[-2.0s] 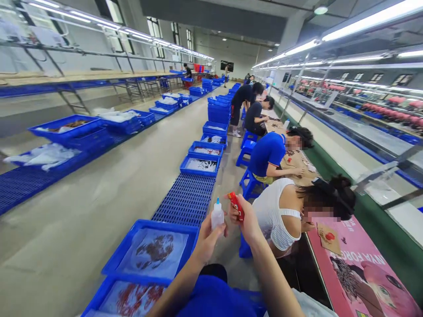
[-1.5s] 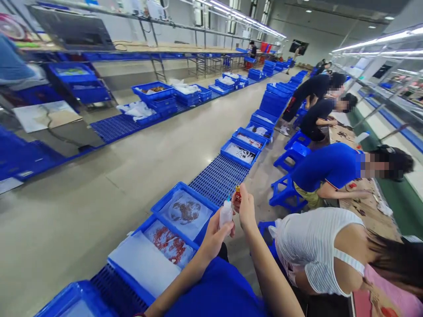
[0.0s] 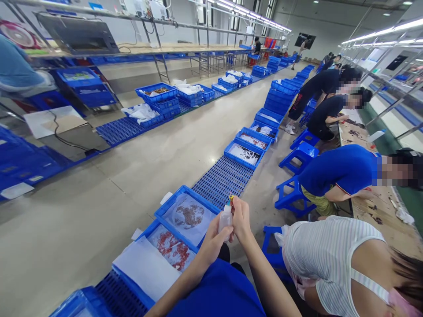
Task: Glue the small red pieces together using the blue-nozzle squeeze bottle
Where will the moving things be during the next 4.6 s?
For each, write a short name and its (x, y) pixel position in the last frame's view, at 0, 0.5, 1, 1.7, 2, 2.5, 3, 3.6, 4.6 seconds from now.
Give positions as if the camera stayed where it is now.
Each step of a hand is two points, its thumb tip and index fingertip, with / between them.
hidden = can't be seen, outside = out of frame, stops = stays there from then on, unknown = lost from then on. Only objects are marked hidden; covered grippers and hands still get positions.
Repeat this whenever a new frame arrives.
right hand: (234, 196)/(233, 212) (236, 199)/(233, 214) (238, 200)/(235, 216) (240, 199)/(236, 214) stops

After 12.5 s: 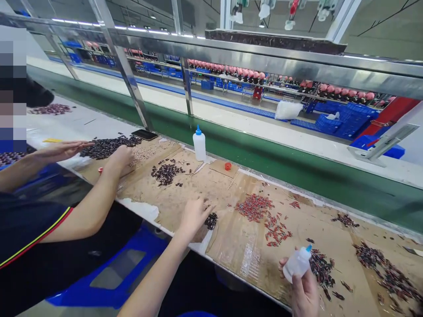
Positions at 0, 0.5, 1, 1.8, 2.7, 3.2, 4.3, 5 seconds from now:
small blue-nozzle squeeze bottle: (297, 264) (303, 272) (304, 272) (274, 253) (272, 252) (272, 252) (300, 277) (294, 273)
small dark plastic piece: hidden (227, 213) (248, 246) stops
left hand: (210, 205)/(207, 203) (225, 215)/(226, 218) (252, 253)/(250, 246) (245, 247)/(247, 248) (245, 245)/(248, 247) (245, 245)/(248, 247) (244, 247)/(247, 248) (241, 243)/(245, 246)
right hand: (293, 271)/(290, 255) (308, 277)/(298, 269) (310, 271)/(300, 264) (272, 246)/(269, 252) (269, 247)/(267, 250) (270, 246)/(267, 250) (283, 260)/(294, 261) (279, 277)/(281, 270)

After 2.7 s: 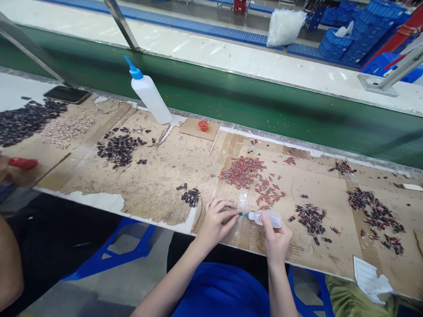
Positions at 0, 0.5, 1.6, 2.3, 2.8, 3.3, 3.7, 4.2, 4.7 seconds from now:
small blue-nozzle squeeze bottle: (265, 218) (266, 219) (296, 239) (290, 237) stops
small dark plastic piece: (241, 213) (240, 214) (240, 214) (238, 213) (234, 213) (235, 214) (238, 214) (233, 209) (235, 211)
small red plastic piece: hidden hidden hidden hidden (256, 212) (250, 212) (243, 214) (243, 212) (246, 211)
left hand: (236, 214)/(240, 215) (236, 214)/(240, 215) (235, 216)/(239, 215) (232, 213)/(236, 214) (229, 214)/(233, 214) (231, 215)/(236, 213) (234, 215)/(239, 213) (228, 210)/(234, 208) (231, 212)/(235, 210)
right hand: (262, 214)/(260, 215) (263, 214)/(260, 216) (278, 225)/(290, 222) (273, 248)/(275, 248) (263, 219)/(253, 214) (257, 222)/(247, 210) (247, 222)/(239, 213) (248, 217)/(241, 213) (250, 214)/(246, 213)

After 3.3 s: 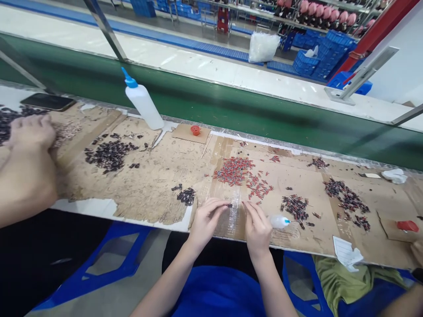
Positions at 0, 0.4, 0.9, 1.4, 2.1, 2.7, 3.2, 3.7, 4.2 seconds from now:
small dark plastic piece: (230, 205) (233, 205) (227, 202) (229, 204) (232, 207) (234, 209) (237, 209) stops
small red plastic piece: (243, 203) (237, 205) (237, 204) (240, 203) (235, 207) (236, 207) (238, 209) stops
left hand: (226, 206)/(231, 205) (229, 206)/(233, 204) (223, 203)/(228, 202) (226, 205)/(230, 203) (230, 207)/(234, 206) (233, 210)/(237, 209) (235, 212)/(239, 210) (237, 213)/(242, 210) (236, 215)/(240, 212)
right hand: (249, 210)/(240, 201) (241, 211)/(233, 204) (241, 208)/(235, 205) (243, 205)/(240, 206) (238, 211)/(234, 208) (243, 214)/(231, 209) (240, 213)/(236, 209) (244, 212)/(244, 209) (241, 212)/(240, 209)

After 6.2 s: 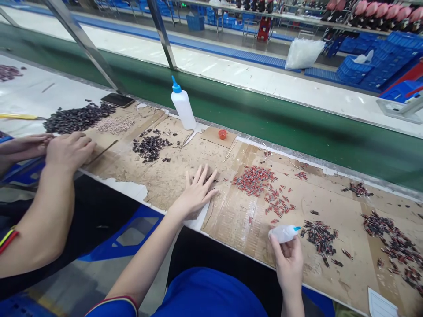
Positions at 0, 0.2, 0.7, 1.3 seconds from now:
small blue-nozzle squeeze bottle: (284, 233) (288, 233) (298, 243) (274, 229)
small dark plastic piece: hidden hidden (230, 206) (237, 211)
left hand: (216, 188)/(217, 171) (208, 183)/(214, 176) (225, 201)/(231, 206) (234, 212)/(238, 208)
right hand: (271, 235)/(276, 230) (280, 240)/(281, 234) (305, 243)/(293, 235) (275, 225)/(271, 226)

